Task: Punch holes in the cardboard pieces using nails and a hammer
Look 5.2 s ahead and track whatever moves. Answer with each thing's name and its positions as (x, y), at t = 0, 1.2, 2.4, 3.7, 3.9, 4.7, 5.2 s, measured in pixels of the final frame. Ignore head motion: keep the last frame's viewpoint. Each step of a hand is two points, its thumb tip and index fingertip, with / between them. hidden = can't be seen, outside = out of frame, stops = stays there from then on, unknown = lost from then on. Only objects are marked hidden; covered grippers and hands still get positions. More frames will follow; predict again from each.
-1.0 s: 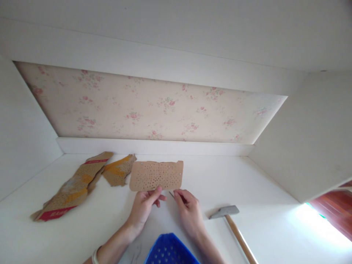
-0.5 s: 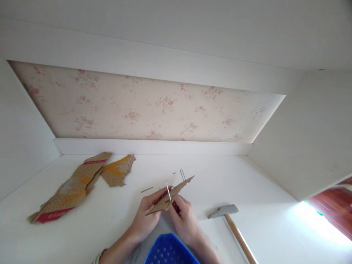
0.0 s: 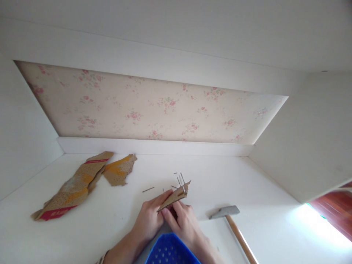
small perforated brown cardboard piece: (174, 197) (157, 178) (163, 189) stops
left hand: (167, 208)/(171, 192) (152, 180)/(155, 173) (169, 195)/(172, 190) stops
right hand: (166, 208)/(166, 216) (176, 197)/(175, 198) (176, 203)/(173, 190) (175, 203)/(168, 194) (176, 202)/(170, 190) stops

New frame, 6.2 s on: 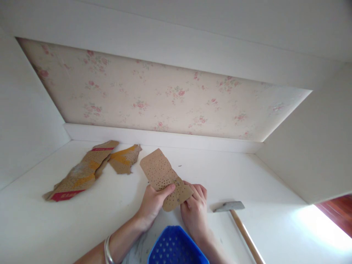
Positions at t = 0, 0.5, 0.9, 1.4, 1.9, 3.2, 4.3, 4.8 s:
small perforated brown cardboard piece: (165, 180) (156, 174) (158, 174) (158, 172) (149, 170) (166, 178) (166, 183) (170, 195)
left hand: (175, 184)/(175, 180) (167, 177)/(167, 171) (172, 181)/(170, 174) (171, 182)/(171, 178) (163, 177)/(161, 171) (173, 184)/(172, 186) (165, 175)/(167, 175) (175, 184)/(178, 183)
right hand: (183, 191)/(176, 189) (179, 190)/(174, 187) (180, 190)/(176, 191) (177, 193)/(173, 191) (184, 191)/(179, 189) (184, 195)/(179, 192) (183, 187)/(179, 183) (189, 182)/(188, 174)

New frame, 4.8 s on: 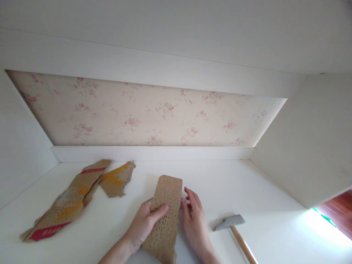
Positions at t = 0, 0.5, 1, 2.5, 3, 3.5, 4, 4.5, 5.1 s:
small perforated brown cardboard piece: (164, 219) (168, 220) (168, 216) (162, 203) (162, 207) (139, 231) (129, 251) (128, 253) (129, 257)
thin metal nail: hidden (188, 199) (187, 197) (175, 201) (180, 206) (177, 207) stops
left hand: (169, 205)/(173, 203) (174, 212)/(177, 213) (173, 204)/(176, 206) (158, 191)/(163, 197) (158, 194)/(161, 199) (134, 218)/(136, 216) (123, 236)/(124, 236) (122, 241)/(123, 243) (122, 244)/(124, 244)
right hand: (185, 200)/(183, 190) (186, 205)/(179, 198) (184, 205)/(177, 200) (179, 207)/(174, 199) (188, 205)/(180, 207) (188, 206)/(181, 212) (179, 205)/(180, 201) (180, 205)/(181, 200) (179, 206)/(181, 205)

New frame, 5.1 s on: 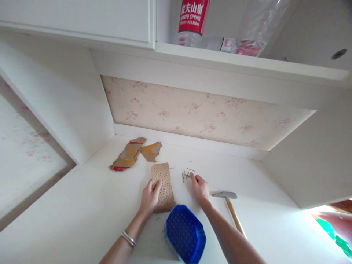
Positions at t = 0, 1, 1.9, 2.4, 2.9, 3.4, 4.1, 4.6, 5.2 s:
small perforated brown cardboard piece: (163, 188) (161, 190) (162, 190) (156, 190) (153, 177) (148, 180) (150, 163) stops
long cardboard piece with red and yellow print: (128, 155) (128, 155) (128, 155) (128, 155) (128, 155) (128, 155) (128, 155) (133, 152) (159, 168)
left hand: (160, 181)/(160, 183) (159, 184)/(158, 189) (156, 182)/(157, 190) (152, 181)/(153, 184) (149, 182)/(148, 181) (143, 176)/(144, 176) (140, 156)/(139, 153) (133, 165)/(126, 156) (143, 191)/(150, 177)
right hand: (191, 176)/(192, 176) (190, 178)/(192, 175) (193, 184)/(198, 197) (198, 194)/(201, 208) (194, 199)/(200, 213) (192, 199)/(198, 214) (192, 200)/(196, 214) (222, 208)/(221, 227) (219, 205)/(214, 208)

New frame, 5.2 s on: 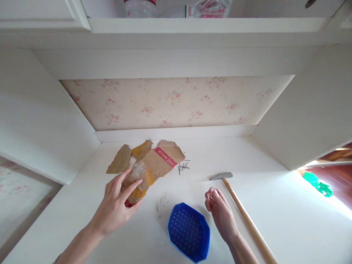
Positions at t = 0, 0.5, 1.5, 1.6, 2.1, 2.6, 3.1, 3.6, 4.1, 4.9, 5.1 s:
long cardboard piece with red and yellow print: (150, 169) (176, 204) (174, 219) (174, 220) (173, 223) (168, 221) (168, 212) (175, 208) (175, 208) (177, 214) (176, 214)
thin metal nail: (166, 164) (166, 164) (166, 164) (166, 164) (166, 164) (166, 164) (166, 164) (166, 164) (166, 164) (166, 158) (181, 174)
left hand: (137, 197)/(141, 180) (143, 228)/(153, 206) (146, 214)/(144, 206) (146, 213)/(141, 205) (208, 253)/(207, 228) (210, 252)/(210, 226) (206, 238)/(208, 216) (176, 189)/(177, 187) (164, 166)/(165, 166) (163, 162)/(164, 163) (179, 175)/(178, 175)
right hand: (215, 190)/(211, 194) (209, 196)/(204, 200) (214, 221)/(218, 238) (213, 221)/(215, 234) (210, 224)/(210, 226) (209, 221)/(206, 227) (219, 192)/(217, 199) (232, 208)/(229, 214) (202, 218)/(209, 194) (215, 226)/(216, 216) (212, 226)/(214, 216)

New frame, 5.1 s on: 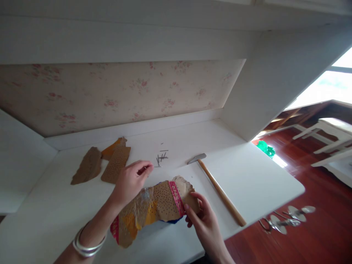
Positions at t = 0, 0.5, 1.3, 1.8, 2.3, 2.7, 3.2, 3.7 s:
left hand: (152, 167)/(152, 168) (178, 177)/(176, 179) (175, 178)/(176, 178) (176, 180)/(178, 178) (174, 179)/(174, 175) (176, 178)/(176, 177) stops

